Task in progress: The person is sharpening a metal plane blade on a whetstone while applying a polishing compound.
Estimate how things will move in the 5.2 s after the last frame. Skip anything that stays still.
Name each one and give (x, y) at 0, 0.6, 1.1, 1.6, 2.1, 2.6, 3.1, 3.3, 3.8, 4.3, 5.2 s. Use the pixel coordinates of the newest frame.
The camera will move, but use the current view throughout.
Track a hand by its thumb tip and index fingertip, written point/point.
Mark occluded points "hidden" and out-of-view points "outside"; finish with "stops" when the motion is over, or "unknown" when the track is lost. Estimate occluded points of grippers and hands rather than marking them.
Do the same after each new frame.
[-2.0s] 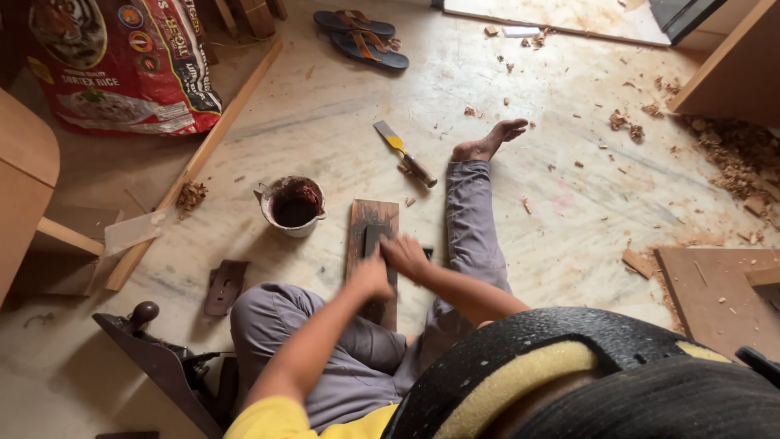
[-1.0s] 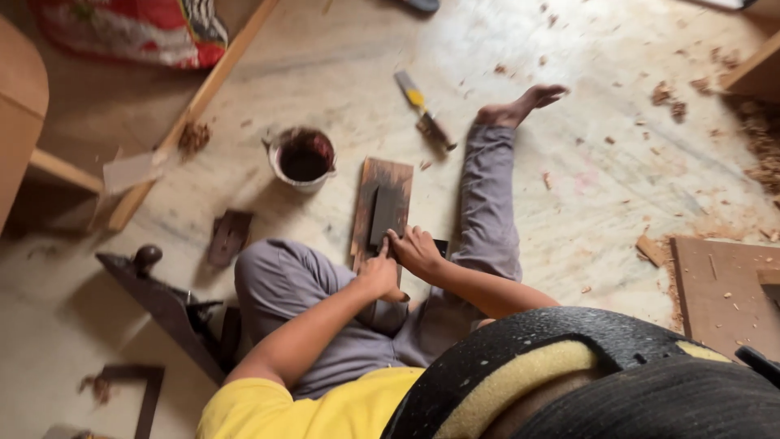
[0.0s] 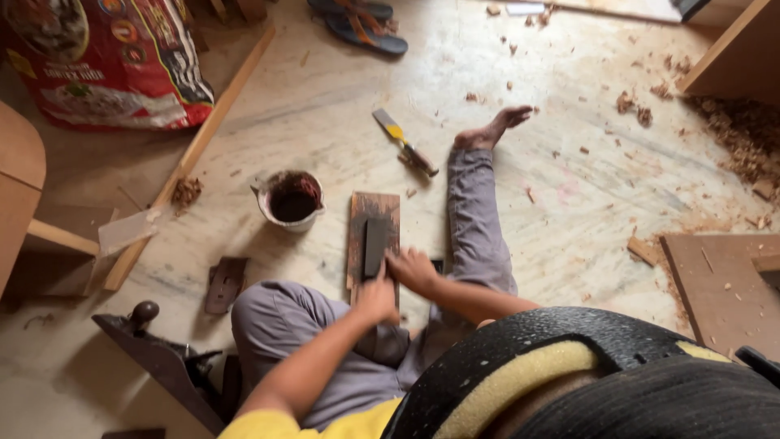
slotted metal plane blade: (412, 265) (422, 240) (417, 238) (410, 239) (419, 239) (418, 263) (404, 255) (403, 258) (395, 252) stops
left hand: (401, 317)/(384, 277) (414, 283)/(396, 253) (412, 284)/(391, 253) (407, 290)/(386, 259) (412, 291)/(393, 265) (401, 270)/(393, 261) (395, 258)/(379, 244) (393, 257)/(381, 242) (380, 251)/(365, 238) (378, 248)/(362, 240) (371, 245)/(358, 241)
right hand: (395, 268)/(387, 249) (404, 238)/(405, 224) (397, 239)/(394, 226) (393, 243)/(389, 228) (399, 245)/(401, 241) (408, 274)/(412, 243) (406, 274)/(407, 235) (404, 275)/(404, 236) (400, 278)/(404, 237) (402, 278)/(409, 241) (404, 278)/(411, 242)

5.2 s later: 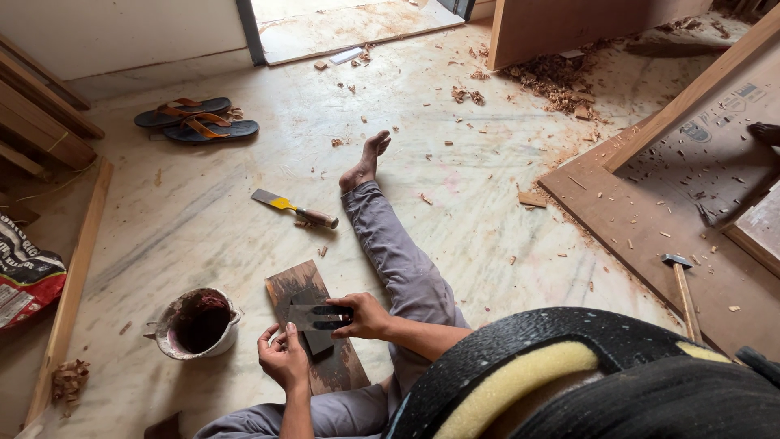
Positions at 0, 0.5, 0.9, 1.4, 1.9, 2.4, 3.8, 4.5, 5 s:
right hand: (335, 337)/(325, 300) (334, 337)/(325, 301) (330, 334)/(327, 302) (330, 324)/(328, 304) (335, 323)/(332, 306) (335, 322)/(333, 306) (336, 312)/(334, 296) (333, 317)/(327, 301) (330, 324)/(326, 308)

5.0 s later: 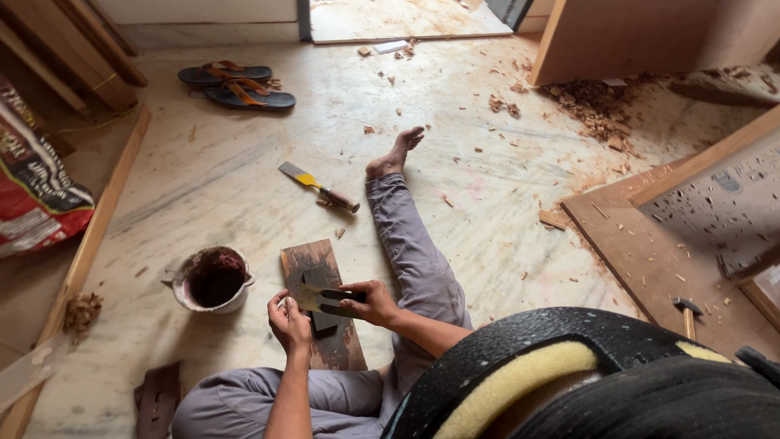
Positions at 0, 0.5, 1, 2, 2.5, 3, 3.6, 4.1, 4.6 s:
slotted metal plane blade: (329, 299) (318, 274) (221, 284) (252, 265) (321, 272) (327, 270) (325, 276) (327, 296) (319, 292)
left hand: (290, 297)/(288, 292) (289, 295)/(289, 296) (294, 298)/(300, 307) (295, 296)/(297, 304) (281, 289)/(282, 294) (263, 287)/(265, 295) (274, 271)/(273, 274) (299, 293)/(281, 279) (298, 287)/(282, 282)
right hand: (341, 304)/(339, 287) (351, 283)/(333, 268) (229, 274)/(220, 262) (271, 256)/(265, 245) (340, 268)/(336, 256) (348, 272)/(346, 259) (338, 296)/(328, 260) (341, 315)/(326, 283) (338, 314)/(324, 273)

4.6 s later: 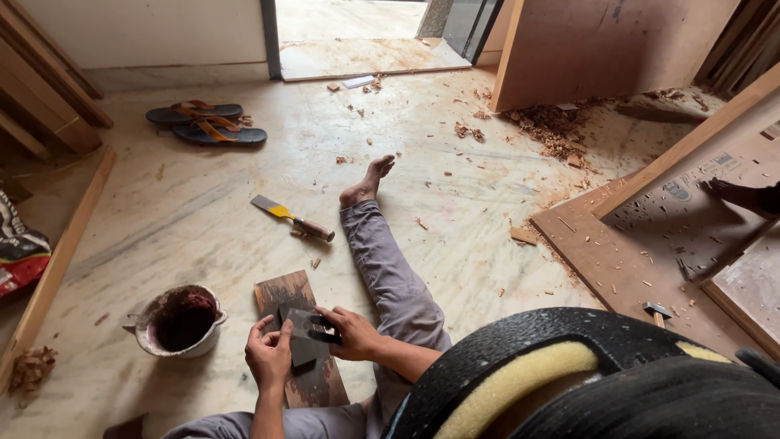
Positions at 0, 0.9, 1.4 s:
right hand: (332, 347)/(316, 305) (329, 344)/(310, 312) (319, 354)/(307, 322)

